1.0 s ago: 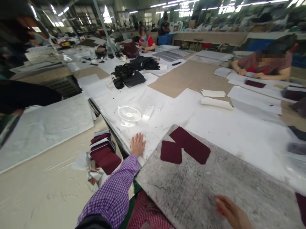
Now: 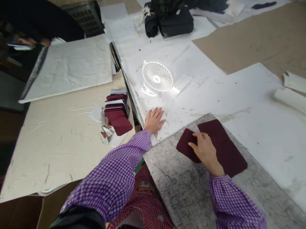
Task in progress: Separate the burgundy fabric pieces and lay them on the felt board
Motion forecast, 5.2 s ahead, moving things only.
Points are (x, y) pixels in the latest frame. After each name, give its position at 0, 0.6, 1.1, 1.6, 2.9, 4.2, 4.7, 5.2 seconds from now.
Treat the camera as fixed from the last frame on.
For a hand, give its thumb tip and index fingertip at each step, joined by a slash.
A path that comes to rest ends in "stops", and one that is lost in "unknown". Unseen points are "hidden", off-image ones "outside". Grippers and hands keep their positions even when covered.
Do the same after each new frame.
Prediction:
burgundy fabric piece: (188, 145) (191, 144) (190, 144) (190, 142) (213, 156) (187, 146) stops
right hand: (191, 141)/(193, 135) (175, 148)/(179, 148) (177, 148)/(177, 150) (183, 144)/(181, 146) (237, 152)/(240, 144) (216, 125)/(216, 121) (216, 123)/(216, 121) unknown

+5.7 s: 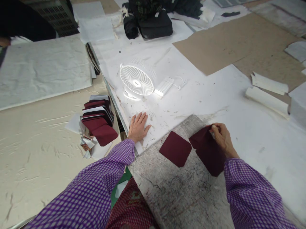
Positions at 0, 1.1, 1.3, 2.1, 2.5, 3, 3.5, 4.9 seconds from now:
burgundy fabric piece: (202, 139) (189, 134) (189, 135) stops
right hand: (211, 126)/(210, 124) (188, 126)/(188, 127) (189, 126)/(188, 125) (190, 126)/(189, 123) (189, 125)/(188, 122) (189, 126)/(188, 121) (189, 125)/(188, 120) (163, 154)/(158, 149)

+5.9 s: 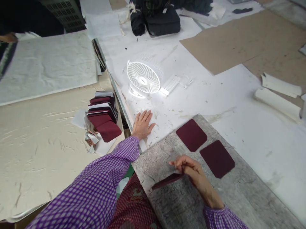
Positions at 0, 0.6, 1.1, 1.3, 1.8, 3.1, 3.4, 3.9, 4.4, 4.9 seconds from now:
burgundy fabric piece: (168, 181) (226, 170) (200, 170) (197, 177) (199, 138) (210, 148) (208, 148) (206, 148) (202, 153) (201, 145)
left hand: (154, 124)/(153, 113) (154, 124)/(153, 114) (158, 123)/(159, 119) (170, 123)/(171, 122) (181, 135)/(174, 126) (178, 133)/(174, 126) (178, 133)/(174, 126) (178, 131)/(174, 126) (176, 123)/(174, 125) (176, 123)/(174, 125)
right hand: (181, 167)/(178, 167) (218, 151)/(216, 156) (198, 148)/(195, 151) (195, 152)/(193, 156) (196, 122)/(194, 118) (199, 131)/(199, 128) (201, 130)/(202, 131) (196, 129)/(199, 129) (195, 130)/(199, 136) (195, 125)/(196, 130)

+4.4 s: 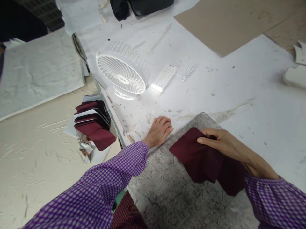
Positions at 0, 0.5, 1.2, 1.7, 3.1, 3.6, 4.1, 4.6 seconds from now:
burgundy fabric piece: (208, 162) (207, 150) (206, 149) (229, 153) (228, 158) outside outside outside
burgundy fabric piece: (188, 148) (189, 139) (193, 140) stops
left hand: (173, 128)/(172, 130) (173, 129)/(171, 130) (177, 138)/(171, 131) (177, 138)/(171, 131) (175, 133)/(171, 131) (175, 134)/(171, 132) (151, 226)/(164, 207) outside/(119, 212)
right hand: (197, 139)/(204, 145) (197, 130)/(200, 134) (197, 129)/(202, 133) (222, 130)/(225, 133) (227, 129)/(223, 129) outside outside outside/(157, 209)

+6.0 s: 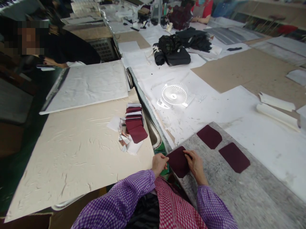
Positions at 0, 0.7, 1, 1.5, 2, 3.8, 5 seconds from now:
burgundy fabric piece: (179, 162) (178, 161) (179, 161) (180, 157) (185, 156) stops
left hand: (168, 158)/(167, 160) (168, 158)/(167, 160) (169, 158)/(165, 158) (171, 153)/(167, 152) (178, 152)/(182, 150) (191, 163)/(194, 149) (191, 163)/(194, 149)
right hand: (186, 154)/(183, 153) (186, 153)/(182, 151) (186, 153)/(182, 151) (187, 152)/(184, 148) (190, 152)/(190, 147) (229, 148)/(227, 148) (222, 146)/(222, 147)

